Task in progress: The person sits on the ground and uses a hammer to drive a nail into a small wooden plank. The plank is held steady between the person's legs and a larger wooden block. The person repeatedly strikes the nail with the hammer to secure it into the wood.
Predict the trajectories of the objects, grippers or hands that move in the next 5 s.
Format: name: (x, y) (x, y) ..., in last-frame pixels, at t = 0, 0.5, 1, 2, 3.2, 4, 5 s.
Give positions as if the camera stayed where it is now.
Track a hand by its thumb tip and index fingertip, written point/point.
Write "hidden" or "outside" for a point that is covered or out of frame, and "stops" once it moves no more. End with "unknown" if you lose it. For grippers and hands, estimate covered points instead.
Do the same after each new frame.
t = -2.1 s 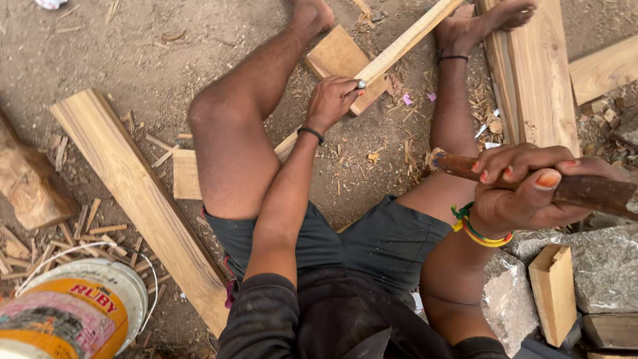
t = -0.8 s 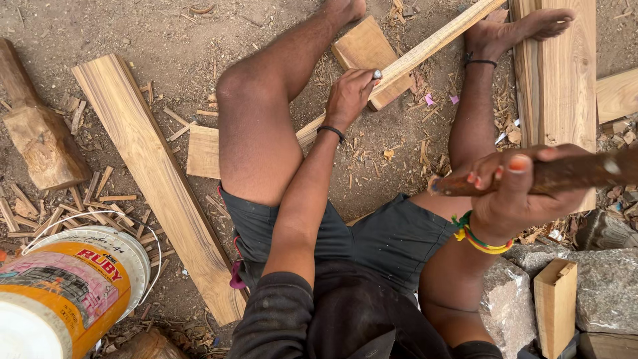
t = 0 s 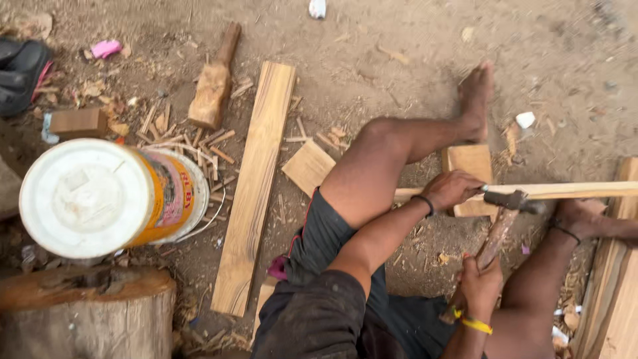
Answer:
hammer with wooden handle: (495, 239) (517, 274) (466, 302) (591, 284) (491, 246) outside outside
metal-capped chisel: (481, 189) (476, 188) (473, 200) (472, 196) (472, 200) (472, 190) (476, 194)
left hand: (478, 196)/(483, 192) (474, 192)/(477, 190) (470, 204)/(468, 202) (468, 201)/(470, 198) (471, 205)/(474, 202) (470, 194)/(471, 190) (472, 198)/(476, 195)
right hand: (469, 259)/(474, 263) (483, 281)/(487, 279) (444, 301)/(443, 301) (534, 277)/(549, 286) (474, 265)/(489, 273) (634, 314)/(633, 323) (619, 311)/(612, 317)

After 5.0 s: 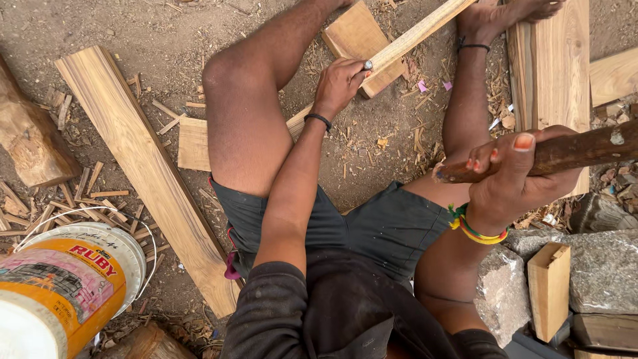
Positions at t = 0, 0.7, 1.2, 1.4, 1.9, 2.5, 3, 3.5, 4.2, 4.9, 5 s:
hammer with wooden handle: (583, 150) (548, 151) (428, 108) (423, 107) (449, 115) (425, 100) (440, 119) (411, 133) (395, 131) (412, 134) (420, 129)
metal-capped chisel: (366, 67) (362, 70) (365, 74) (368, 71) (348, 67) (355, 69) (359, 51) (359, 53) (364, 43) (336, 64) (342, 63)
left hand: (364, 74)/(366, 67) (363, 79)/(364, 74) (365, 79)/(365, 75) (365, 78)/(366, 74) (351, 73)/(349, 68) (355, 78)/(356, 73) (357, 59)/(360, 50) (360, 61)/(363, 52) (366, 57)/(369, 49) (340, 66)/(339, 61) (344, 69)/(344, 64)
right hand: (522, 142)/(519, 146) (474, 151)/(471, 149) (419, 140)/(439, 143) (402, 145)/(409, 150) (418, 142)/(422, 145) (411, 134)/(433, 129) (410, 141)/(412, 144) (390, 149)/(397, 155) (381, 148)/(385, 158) (383, 160)/(394, 158) (388, 160)/(399, 158)

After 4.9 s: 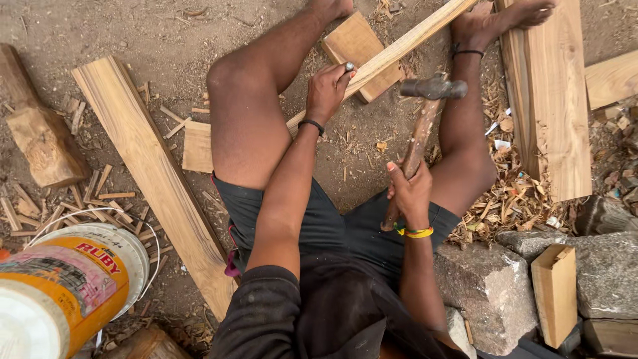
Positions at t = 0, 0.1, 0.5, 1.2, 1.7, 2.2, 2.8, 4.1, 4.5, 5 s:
hammer with wooden handle: (420, 138) (428, 133) (457, 110) (394, 119) (516, 127) (403, 123) (537, 138) (518, 116) (440, 128) (584, 180)
metal-capped chisel: (348, 69) (354, 69) (359, 77) (360, 84) (362, 88) (369, 96) (358, 76) (361, 78) (366, 88) (365, 83)
left hand: (351, 71)/(351, 66) (355, 74)/(356, 69) (361, 83)/(362, 79) (361, 92)/(364, 82) (364, 93)/(362, 91) (369, 96)/(370, 89) (357, 81)/(358, 75) (360, 85)/(359, 81) (367, 89)/(367, 82) (366, 90)/(365, 85)
right hand: (390, 162)/(401, 161) (394, 162)/(406, 161) (413, 141)/(429, 140) (389, 148)/(404, 146) (447, 136)/(457, 142) (399, 155)/(414, 153) (483, 127)/(492, 128) (463, 122)/(477, 121) (411, 153)/(417, 155) (554, 157)/(545, 153)

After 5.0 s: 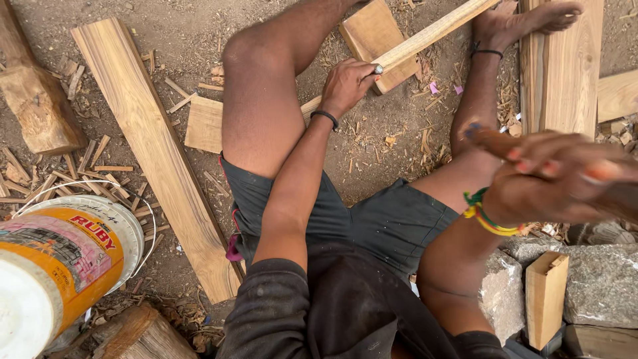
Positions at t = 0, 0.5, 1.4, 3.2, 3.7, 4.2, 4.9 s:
hammer with wooden handle: (608, 194) (440, 114) (414, 108) (566, 161) (406, 140) (371, 119) (371, 119)
metal-capped chisel: (377, 70) (368, 61) (377, 68) (376, 65) (379, 64) (397, 81) (428, 136)
left hand: (377, 77)/(376, 72) (373, 71)/(374, 64) (375, 68)/(380, 57) (375, 71)/(375, 65) (379, 72)/(380, 63) (399, 99)/(398, 87) (408, 155)/(415, 140)
right hand: (579, 168)/(569, 163) (415, 144)/(422, 145) (408, 137)/(421, 133) (513, 148)/(520, 146) (391, 153)/(394, 159) (406, 130)/(411, 111) (438, 131)/(415, 116)

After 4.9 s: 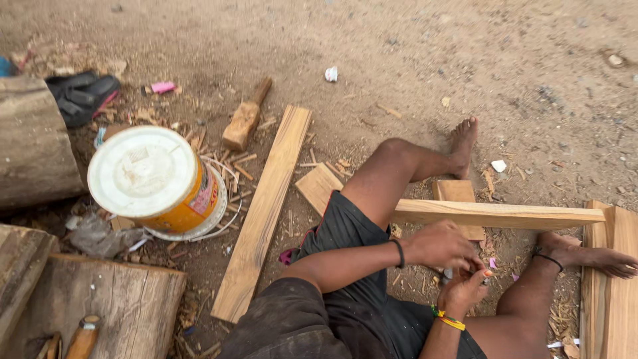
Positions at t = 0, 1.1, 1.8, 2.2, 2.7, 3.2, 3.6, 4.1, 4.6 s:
metal-capped chisel: (480, 279) (553, 310) (551, 180) (553, 160) hidden hidden hidden hidden (498, 264)
long wooden plank: (464, 213) (445, 193) (512, 163) (522, 137) (542, 129) (436, 180) (404, 193) (416, 176) (408, 178)
left hand: (465, 263)/(473, 256) (383, 182)/(381, 166) (551, 138)/(541, 135) (453, 90)/(441, 54) (454, 152)/(456, 136) (394, 157)/(376, 154) (375, 171)/(363, 169) (380, 183)/(378, 170) (377, 181)/(374, 164)
right hand: (491, 276)/(473, 261) (543, 293)/(531, 290) (521, 182)/(552, 185) (530, 153)/(558, 165) (553, 102)/(578, 112) (518, 123)/(532, 133) (524, 139)/(533, 148) (521, 172)/(518, 179) (495, 247)/(485, 248)

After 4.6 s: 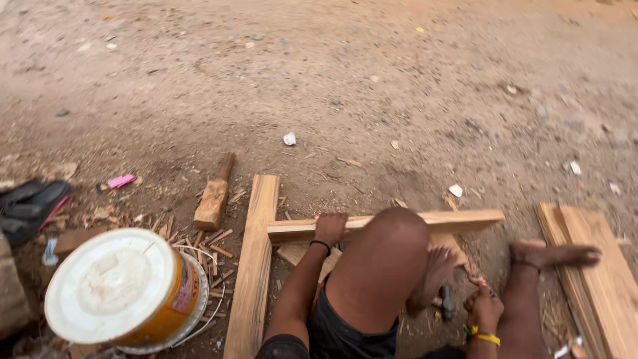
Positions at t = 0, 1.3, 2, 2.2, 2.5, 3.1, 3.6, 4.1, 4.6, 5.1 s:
metal-capped chisel: (490, 294) (433, 228) hidden hidden hidden (467, 249) (469, 248) (474, 245) (520, 277) (497, 300)
long wooden plank: (379, 224) (397, 269) (406, 273) (399, 280) (391, 282) (400, 274) (404, 277) (422, 273) (423, 273) (388, 259)
thick wooden block: (447, 249) (438, 250) (431, 269) (436, 266) (433, 276) (449, 271) stops
left hand: (350, 236)/(343, 219) (332, 283)/(327, 269) (324, 291)/(322, 278) (324, 289)/(321, 282) (318, 289)/(316, 283) (323, 283)/(325, 277) (334, 285)/(335, 276) (306, 295)/(300, 275) (304, 298)/(300, 271) (309, 288)/(300, 270)
right hand: (481, 277)/(472, 280) (432, 229)/(430, 224) (424, 248)/(423, 247) (428, 244)/(426, 241) (421, 250)/(423, 250) (461, 239)/(463, 239) (459, 238)/(463, 241) (465, 236)/(469, 238) (508, 259)/(507, 260) (484, 287)/(480, 288)

